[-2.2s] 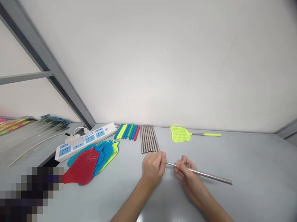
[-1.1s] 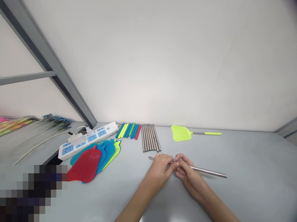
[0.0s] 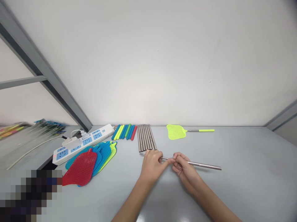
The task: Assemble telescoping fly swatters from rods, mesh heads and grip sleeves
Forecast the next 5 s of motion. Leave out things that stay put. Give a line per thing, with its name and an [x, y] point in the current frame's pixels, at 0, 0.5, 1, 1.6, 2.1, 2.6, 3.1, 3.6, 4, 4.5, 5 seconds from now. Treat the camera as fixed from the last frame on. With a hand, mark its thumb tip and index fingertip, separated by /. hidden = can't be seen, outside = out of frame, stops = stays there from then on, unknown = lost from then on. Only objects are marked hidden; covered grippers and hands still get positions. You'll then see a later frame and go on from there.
silver telescoping metal rod: [181, 162] [179, 165] [177, 164] [179, 160] [177, 162] [176, 164] [174, 163] [177, 164] [179, 165] [173, 166] [170, 163]
left hand: [170, 159]/[163, 165] [172, 164]/[167, 170] [175, 165]/[163, 170] [172, 162]/[171, 163] [170, 163]/[171, 167] [173, 165]/[165, 172] [174, 164]/[161, 172] [169, 163]/[165, 168] [166, 161]/[166, 169] [161, 159]/[160, 166] [156, 157]/[154, 163]
right hand: [174, 156]/[175, 159] [171, 160]/[173, 165] [172, 160]/[174, 164] [176, 155]/[175, 156] [173, 156]/[171, 157] [172, 157]/[172, 160] [172, 157]/[172, 159] [170, 158]/[171, 168] [171, 158]/[177, 172] stops

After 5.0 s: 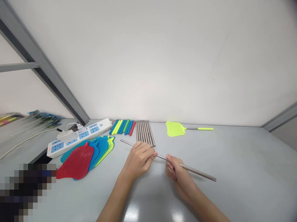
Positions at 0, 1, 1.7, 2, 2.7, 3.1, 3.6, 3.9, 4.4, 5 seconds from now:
silver telescoping metal rod: [168, 160] [177, 162] [176, 163] [174, 164] [167, 157] [171, 153] [169, 154] [164, 159] [164, 166] [158, 166]
left hand: [154, 153]/[152, 159] [168, 161]/[169, 166] [163, 161]/[165, 167] [161, 159]/[162, 164] [150, 152]/[152, 157] [160, 154]/[163, 149] [162, 152]/[168, 157] [149, 147]/[155, 151] [146, 148]/[143, 161] [140, 146]/[138, 159]
right hand: [168, 155]/[174, 170] [170, 155]/[175, 169] [169, 155]/[174, 170] [169, 156]/[173, 170] [171, 153]/[177, 167] [176, 149]/[182, 163] [174, 150]/[179, 165] [170, 155]/[174, 168] [163, 161]/[165, 176] [163, 164]/[167, 179]

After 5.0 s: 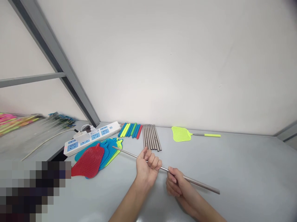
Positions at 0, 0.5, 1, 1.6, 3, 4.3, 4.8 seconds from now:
silver telescoping metal rod: [166, 170] [164, 164] [166, 161] [168, 158] [163, 166] [158, 168] [152, 161]
left hand: [149, 148]/[147, 160] [137, 143]/[135, 154] [145, 144]/[145, 154] [159, 148]/[165, 156] [175, 158]/[176, 182] [170, 163]/[163, 177] [162, 157]/[153, 170]
right hand: [171, 167]/[174, 183] [175, 163]/[181, 178] [179, 161]/[185, 175] [186, 155]/[188, 169] [177, 161]/[177, 182] [182, 162]/[195, 179] [186, 159]/[200, 174]

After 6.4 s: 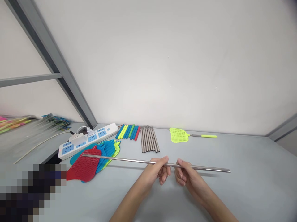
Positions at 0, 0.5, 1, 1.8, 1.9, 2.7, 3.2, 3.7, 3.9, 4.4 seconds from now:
silver telescoping metal rod: [156, 163] [151, 169] [154, 168] [160, 170] [163, 170] [151, 165] [145, 163] [143, 161] [148, 158] [148, 164]
left hand: [167, 156]/[170, 175] [176, 164]/[175, 183] [170, 165]/[165, 177] [171, 163]/[170, 188] [172, 166]/[167, 183] [166, 162]/[158, 175] [159, 159]/[150, 171] [158, 157]/[148, 168] [158, 154]/[151, 168] [170, 157]/[171, 178]
right hand: [180, 159]/[183, 177] [177, 164]/[184, 184] [175, 164]/[181, 183] unknown

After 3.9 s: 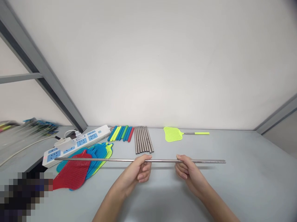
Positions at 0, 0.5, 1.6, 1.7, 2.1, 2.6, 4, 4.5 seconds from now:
silver telescoping metal rod: [140, 160] [140, 166] [129, 170] [131, 170] [129, 170] [123, 167] [118, 176] [118, 183]
left hand: [151, 156]/[143, 171] [163, 158]/[164, 179] [164, 165]/[156, 179] [164, 165]/[155, 179] [161, 163]/[152, 179] [159, 162]/[150, 178] [169, 165]/[169, 189] [170, 167]/[169, 192]
right hand: [178, 156]/[190, 168] [172, 159]/[180, 176] [169, 165]/[180, 178] [170, 166]/[181, 179] [171, 164]/[183, 178] [173, 160]/[183, 177] [171, 165]/[180, 187] [172, 167]/[184, 184]

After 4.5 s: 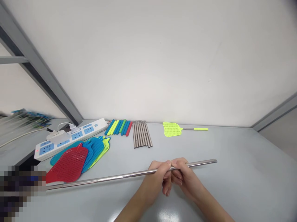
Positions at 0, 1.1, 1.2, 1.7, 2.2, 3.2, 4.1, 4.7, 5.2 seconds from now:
silver telescoping metal rod: [115, 178] [127, 161] [128, 161] [122, 157] [125, 157] [127, 160] [143, 145] [130, 146] [132, 147]
left hand: [170, 162]/[168, 187] [156, 154]/[145, 170] [155, 153]/[144, 169] [150, 149]/[139, 164] [153, 148]/[146, 166] [154, 150]/[148, 164] [132, 139]/[133, 149] [117, 137]/[118, 150] [119, 137]/[124, 145]
right hand: [172, 162]/[183, 178] [185, 150]/[199, 164] [186, 149]/[200, 162] [189, 146]/[202, 158] [183, 146]/[189, 158] [190, 144]/[194, 154] [206, 140]/[209, 149] [198, 140]/[202, 151] [195, 142]/[197, 151]

